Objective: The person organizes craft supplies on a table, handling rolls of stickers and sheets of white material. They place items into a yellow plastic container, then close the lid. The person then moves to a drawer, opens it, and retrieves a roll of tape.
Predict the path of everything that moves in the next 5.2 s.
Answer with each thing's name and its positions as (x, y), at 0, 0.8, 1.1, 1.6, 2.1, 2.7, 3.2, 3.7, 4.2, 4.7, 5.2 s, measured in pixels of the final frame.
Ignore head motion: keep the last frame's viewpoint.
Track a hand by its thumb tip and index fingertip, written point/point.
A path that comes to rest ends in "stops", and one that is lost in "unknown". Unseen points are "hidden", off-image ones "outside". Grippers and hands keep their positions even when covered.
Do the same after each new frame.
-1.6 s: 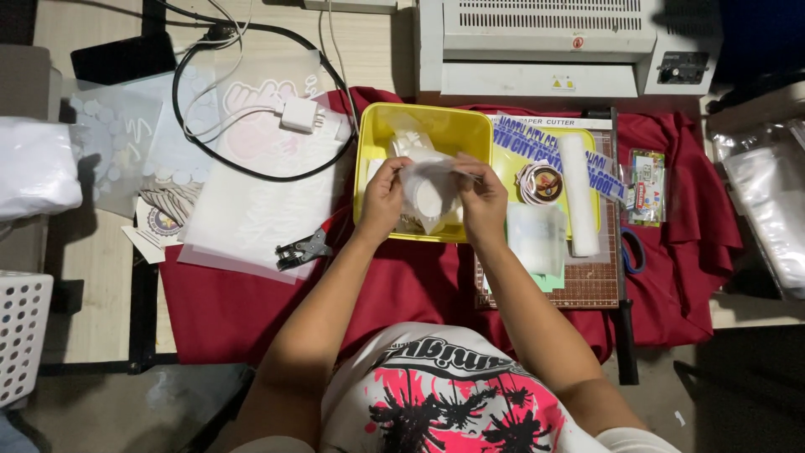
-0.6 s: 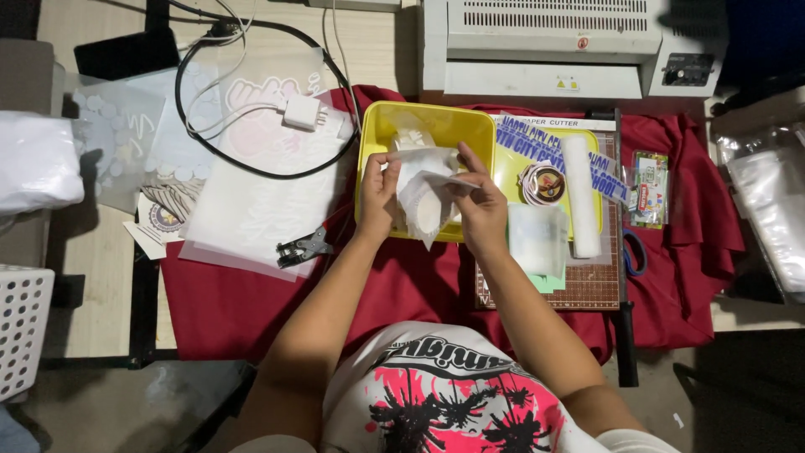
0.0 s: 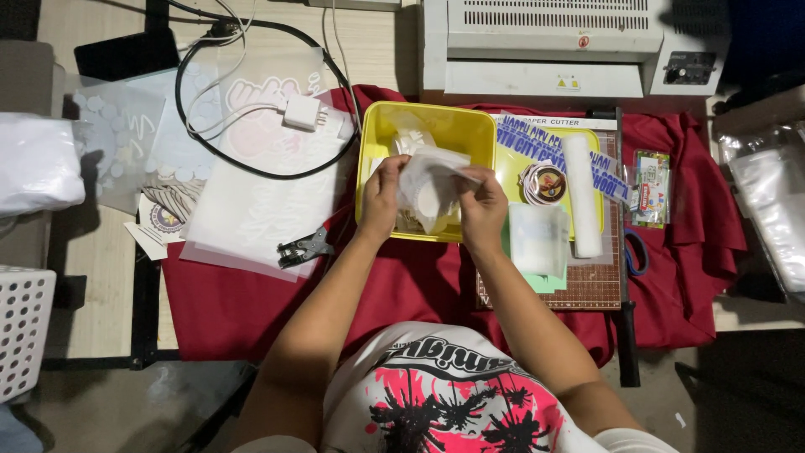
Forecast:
stack of translucent white sticker sheets: (431, 186) (432, 191) (446, 183) (434, 180) (440, 188) (431, 180) (430, 182) (433, 185) (459, 183) (433, 195) (444, 197)
left hand: (397, 164)/(410, 161) (405, 170)/(415, 164) (404, 167)/(393, 146) (402, 168)/(404, 157) (410, 174)/(421, 166) (400, 168)/(395, 160) (405, 169)/(405, 169) (412, 172)/(401, 178) (393, 161)/(395, 164) (402, 176)/(400, 172) (414, 184)/(403, 163)
right hand: (456, 183)/(457, 176) (458, 190)/(461, 183) (482, 182)/(485, 161) (459, 191)/(468, 185) (463, 181)/(471, 173) (459, 188)/(464, 181) (452, 190)/(455, 182) (463, 184)/(461, 169) (499, 177)/(501, 157) (456, 190)/(453, 180) (470, 193)/(467, 179)

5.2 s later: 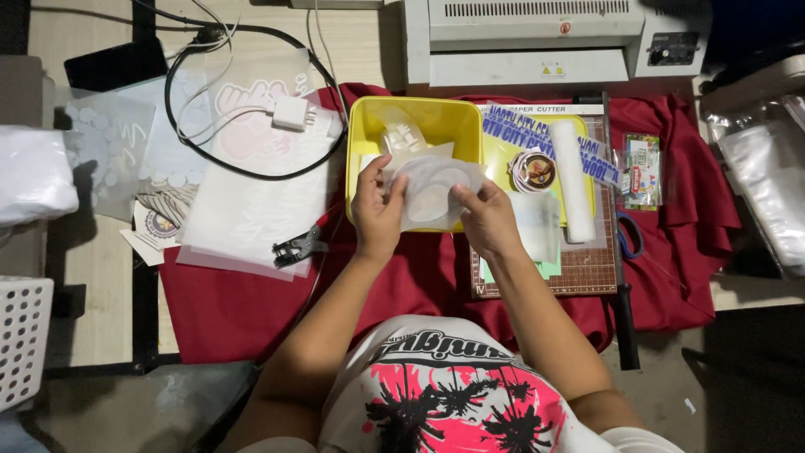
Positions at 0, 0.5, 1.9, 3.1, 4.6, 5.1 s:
stack of translucent white sticker sheets: (434, 193) (454, 195) (518, 240) (531, 264) (526, 260) (526, 260)
white roll of film: (572, 181) (572, 181) (572, 181) (603, 147) (432, 153) (478, 151)
blue lettered sticker strips: (545, 137) (545, 137) (545, 137) (545, 137) (582, 88) (420, 142)
left hand: (403, 181)/(390, 160) (427, 198)/(418, 165) (521, 253)/(500, 199) (533, 260)/(527, 212) (388, 179)/(392, 153) (384, 164)/(376, 143)
right hand: (460, 186)/(457, 173) (475, 191)/(472, 178) (551, 243)/(571, 234) (585, 185)/(607, 174) (578, 131)/(593, 115) (398, 191)/(398, 176)

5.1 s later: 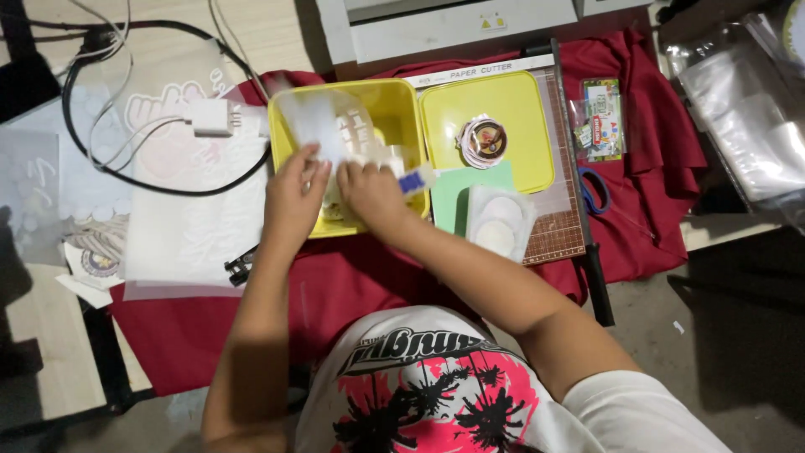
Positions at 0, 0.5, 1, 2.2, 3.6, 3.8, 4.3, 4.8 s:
stack of translucent white sticker sheets: (498, 225) (498, 225) (498, 225) (539, 213) (499, 251) stops
blue lettered sticker strips: (346, 141) (360, 165) (424, 201) (424, 201) (424, 201) (424, 201) (424, 201) hidden
green paper sheet: (455, 198) (455, 198) (455, 198) (388, 120) (324, 151) stops
yellow plastic lid: (485, 133) (485, 133) (485, 133) (485, 133) (485, 133) (502, 145) (465, 2) (351, 161)
stack of round printed stickers: (483, 141) (483, 141) (492, 137) (535, 145) (538, 149) (546, 150) (566, 154) (550, 164)
left hand: (325, 162)/(313, 140) (431, 181)/(430, 172) (467, 181)/(469, 170) (358, 110)/(361, 88) (461, 112)/(453, 78) (466, 109)/(451, 85) outside (321, 233)/(324, 224)
right hand: (354, 182)/(350, 166) (465, 154)/(485, 100) (480, 154)/(490, 123) (547, 208)/(550, 189) (516, 152)/(553, 126) (527, 147)/(561, 133) (569, 135)/(577, 129) (481, 146)/(492, 125)

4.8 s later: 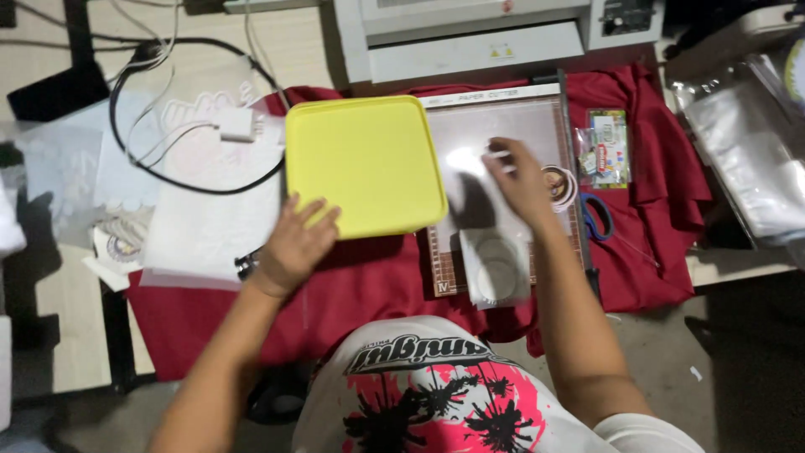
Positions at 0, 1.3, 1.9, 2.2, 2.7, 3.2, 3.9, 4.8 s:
yellow plastic lid: (365, 167) (413, 163) (378, 151) (359, 170) (362, 166) stops
left hand: (329, 236)/(333, 227) (339, 220)/(332, 202) (362, 165)/(363, 147) (281, 166)/(278, 149) (302, 161)/(290, 131) (299, 167)/(293, 132) (301, 167)/(298, 130) (306, 161)/(303, 126)
right hand: (487, 165)/(498, 146) (477, 187)/(477, 169) (445, 184)/(448, 166) (433, 187)/(441, 162) (434, 186)/(442, 158) (408, 105)/(405, 87) (410, 107)/(407, 89) (479, 135)/(485, 117)

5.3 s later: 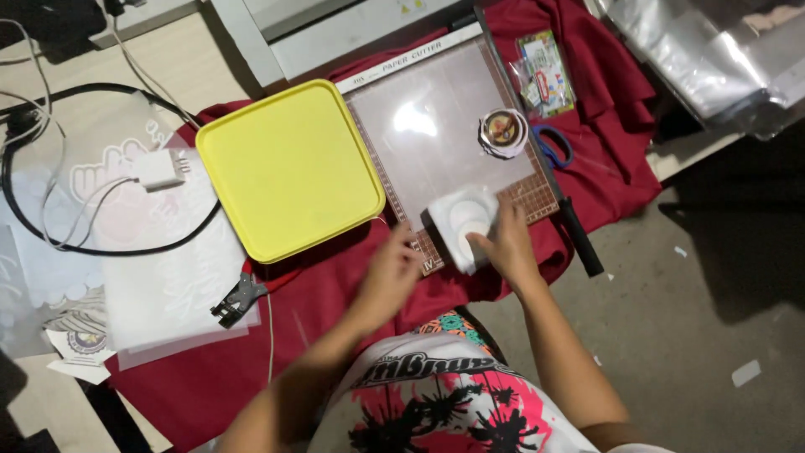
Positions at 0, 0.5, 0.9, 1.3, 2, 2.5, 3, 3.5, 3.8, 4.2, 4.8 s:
stack of translucent white sticker sheets: (464, 226) (456, 247) (224, 204) (157, 183) (170, 196) stops
left hand: (416, 254)/(403, 220) (436, 255)/(425, 224) (234, 214)/(201, 191) (183, 190)/(142, 172) (98, 270)/(47, 283) outside outside outside outside outside/(203, 422) outside/(114, 428)
right hand: (471, 234)/(498, 197) (455, 252)/(464, 228) (275, 189)/(278, 167) (213, 175)/(216, 153) (167, 172)/(156, 142) outside outside (65, 403)/(0, 426) (124, 375)/(78, 394) (250, 302)/(224, 304) (263, 379)/(226, 352)

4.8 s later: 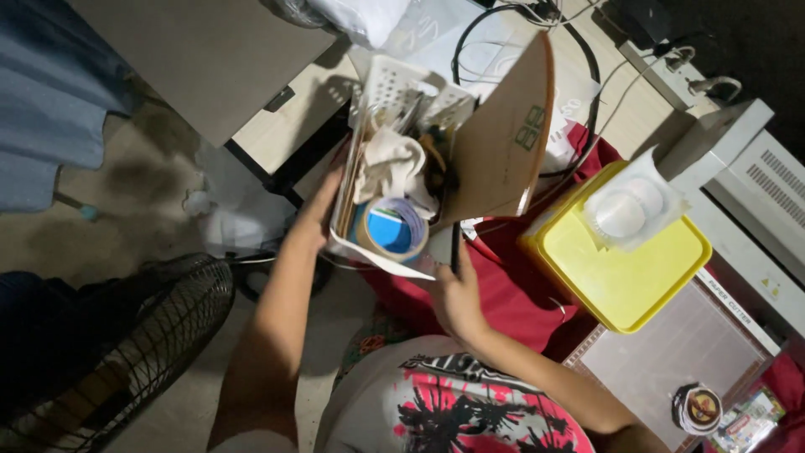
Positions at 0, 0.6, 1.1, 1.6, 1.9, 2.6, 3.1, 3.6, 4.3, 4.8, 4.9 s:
white perforated basket of tools: (402, 170) (383, 115) (336, 105) stops
white cloth rag: (394, 167) (394, 167) (343, 59) outside outside outside outside (501, 10) (484, 72) (477, 63) (474, 61)
roll of clear tape: (392, 229) (392, 229) (392, 229) (392, 229) (392, 229) (392, 229) (392, 229) (359, 182) (318, 136) (235, 95) (232, 79)
left hand: (342, 161)/(361, 153) (356, 120)/(344, 103) (374, 130)/(346, 105) (322, 67)/(325, 61) outside (321, 43)/outside (328, 35)/outside (357, 167)/(363, 153) (285, 128)/(284, 116) (200, 99)/(199, 93) (193, 87)/(198, 80)
right hand: (435, 266)/(446, 227) (383, 244)/(391, 217) (424, 237)/(420, 215) (498, 208)/(481, 205) (503, 87)/(495, 78) outside (364, 51)/outside outside (522, 84)/(527, 48) (518, 76)/(522, 35) (516, 78)/(516, 37)

